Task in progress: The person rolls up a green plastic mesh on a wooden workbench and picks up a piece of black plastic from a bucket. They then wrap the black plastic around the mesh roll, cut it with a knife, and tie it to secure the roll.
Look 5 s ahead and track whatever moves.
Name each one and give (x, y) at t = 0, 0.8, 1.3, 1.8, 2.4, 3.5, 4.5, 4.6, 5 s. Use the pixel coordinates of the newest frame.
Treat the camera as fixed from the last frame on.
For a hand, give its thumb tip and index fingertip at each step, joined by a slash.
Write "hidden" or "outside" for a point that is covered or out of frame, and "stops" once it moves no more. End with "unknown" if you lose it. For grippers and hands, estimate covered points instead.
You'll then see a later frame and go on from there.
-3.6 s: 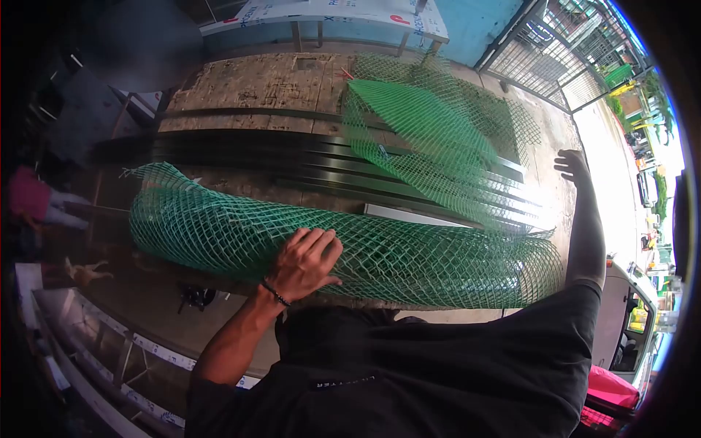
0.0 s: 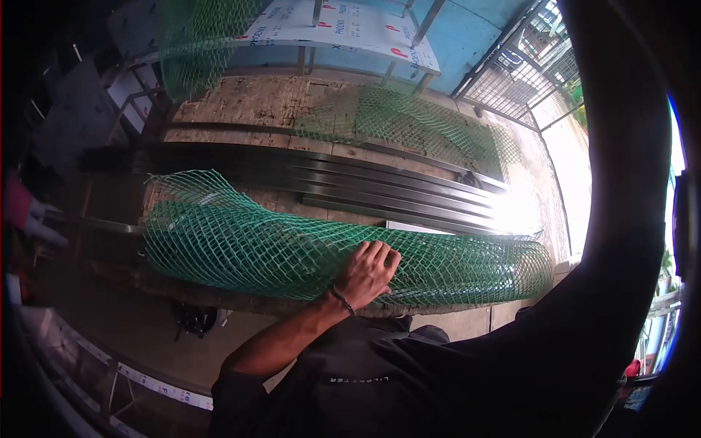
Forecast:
loose green plastic mesh sheet: hidden (366, 144) (386, 166) (392, 166) (418, 153) (399, 170) (437, 156) (446, 142) (439, 143)
red-handled cutters: (510, 196) (510, 196) (510, 196) (510, 196) (510, 196) (510, 196) (510, 196) (510, 196) (515, 183)

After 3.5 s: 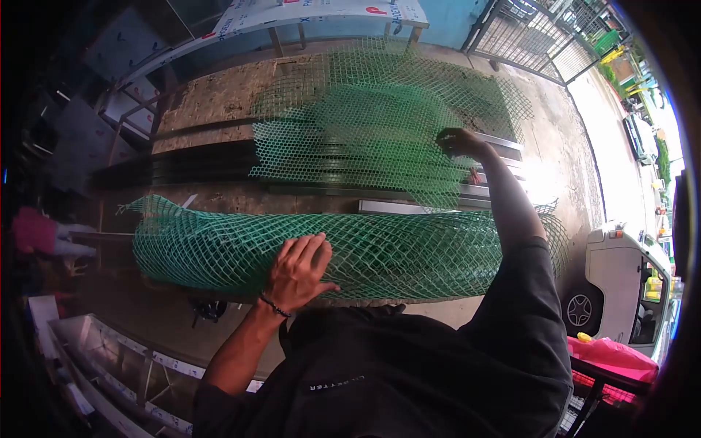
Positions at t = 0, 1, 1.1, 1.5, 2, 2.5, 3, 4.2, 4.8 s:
loose green plastic mesh sheet: (367, 142) (384, 123) (390, 105) (394, 105) (398, 106) (420, 146) (402, 160) (396, 150) (396, 150)
red-handled cutters: (474, 175) (474, 175) (474, 175) (459, 158) (402, 104) (475, 219) (475, 219) (464, 226) (476, 213)
right hand: (439, 141)/(433, 139) (469, 86)/(466, 74) (481, 69)/(482, 55) unknown

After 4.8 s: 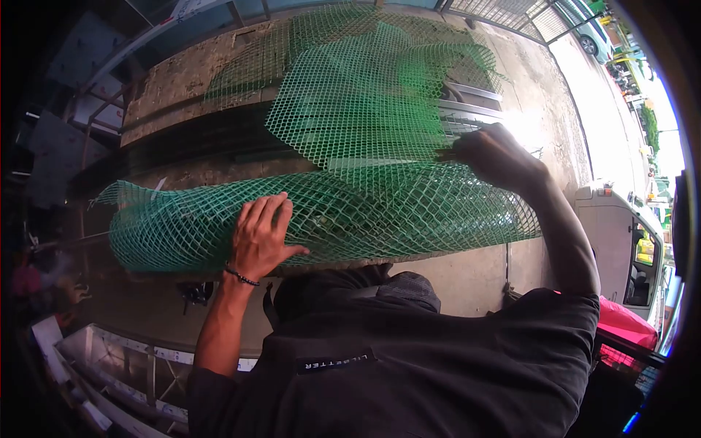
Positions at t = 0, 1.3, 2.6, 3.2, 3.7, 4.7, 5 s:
loose green plastic mesh sheet: (361, 109) (361, 109) (358, 78) (349, 98) (345, 102) (343, 105) (334, 103)
red-handled cutters: (447, 155) (176, 115) stops
right hand: (455, 157)/(454, 156) (191, 114)/(201, 88) outside (449, 81)/(445, 86) (386, 114)/(396, 103) (445, 108)/(466, 85) (429, 157)/(409, 103)

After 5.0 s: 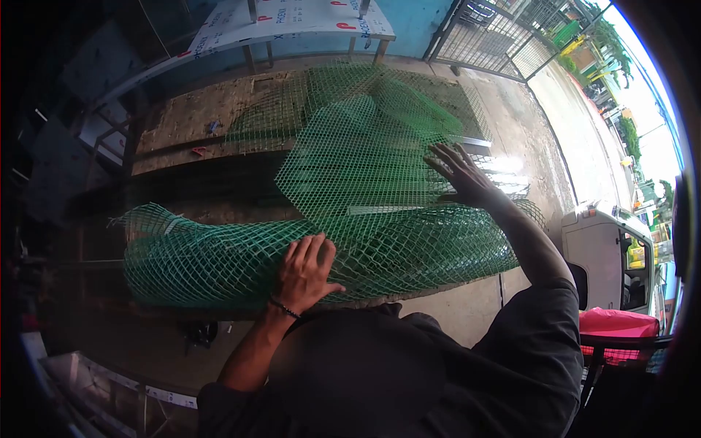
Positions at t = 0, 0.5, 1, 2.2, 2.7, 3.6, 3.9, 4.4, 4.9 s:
loose green plastic mesh sheet: (367, 159) (367, 159) (363, 136) (394, 93) (387, 102) (462, 64) (440, 69) (468, 78) (408, 71)
right hand: (440, 202)/(426, 157) (435, 179)/(421, 161) (440, 111)/(423, 94) (449, 3)/outside (433, 28)/(440, 30) unknown

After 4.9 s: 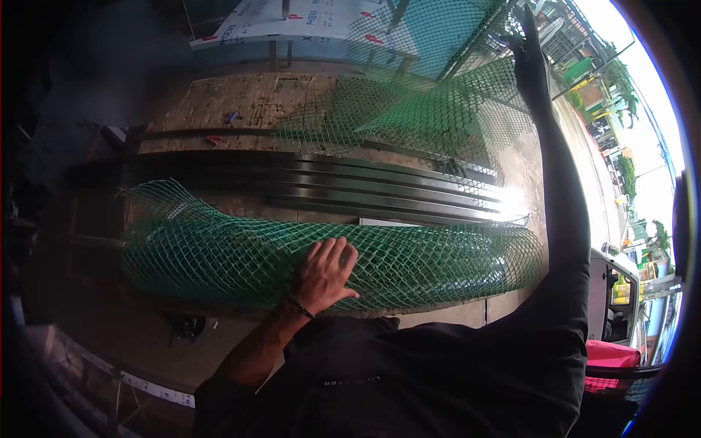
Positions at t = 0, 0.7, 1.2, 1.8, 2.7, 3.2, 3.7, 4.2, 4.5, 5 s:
loose green plastic mesh sheet: (449, 99) (461, 137) (459, 139) (521, 141) (506, 122) (461, 97) (482, 130) (457, 135) (444, 134) (417, 131)
right hand: (511, 40)/(525, 10) (524, 84)/(512, 69) (527, 116)/(526, 100) (576, 87)/(563, 64) (567, 58)/(559, 49) (574, 52)/(561, 60) (546, 82)/(547, 83) (536, 127)/(537, 119) (521, 132)/(524, 117) (505, 137)/(509, 121)

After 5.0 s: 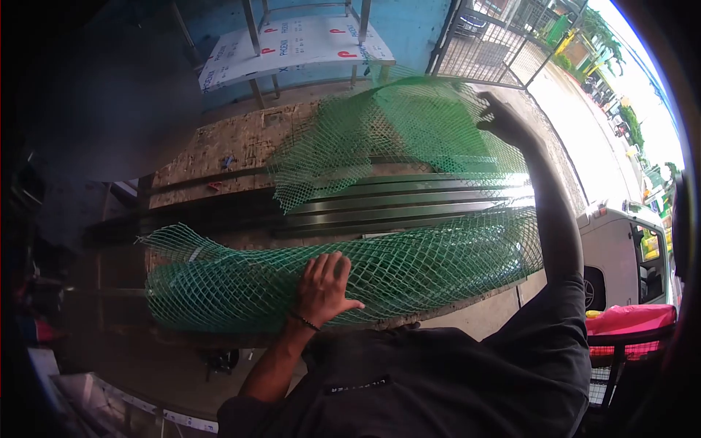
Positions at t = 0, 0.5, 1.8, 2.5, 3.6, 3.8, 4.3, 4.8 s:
loose green plastic mesh sheet: (389, 137) (438, 122) (452, 40) (527, 113) (384, 102) (349, 129) (355, 184) (341, 195)
right hand: (477, 119)/(477, 101) (531, 67)/(519, 55) outside outside/(517, 2) (509, 11)/(492, 13) (481, 37)/(463, 26) (449, 165)/(438, 131) (426, 194)/(409, 153)

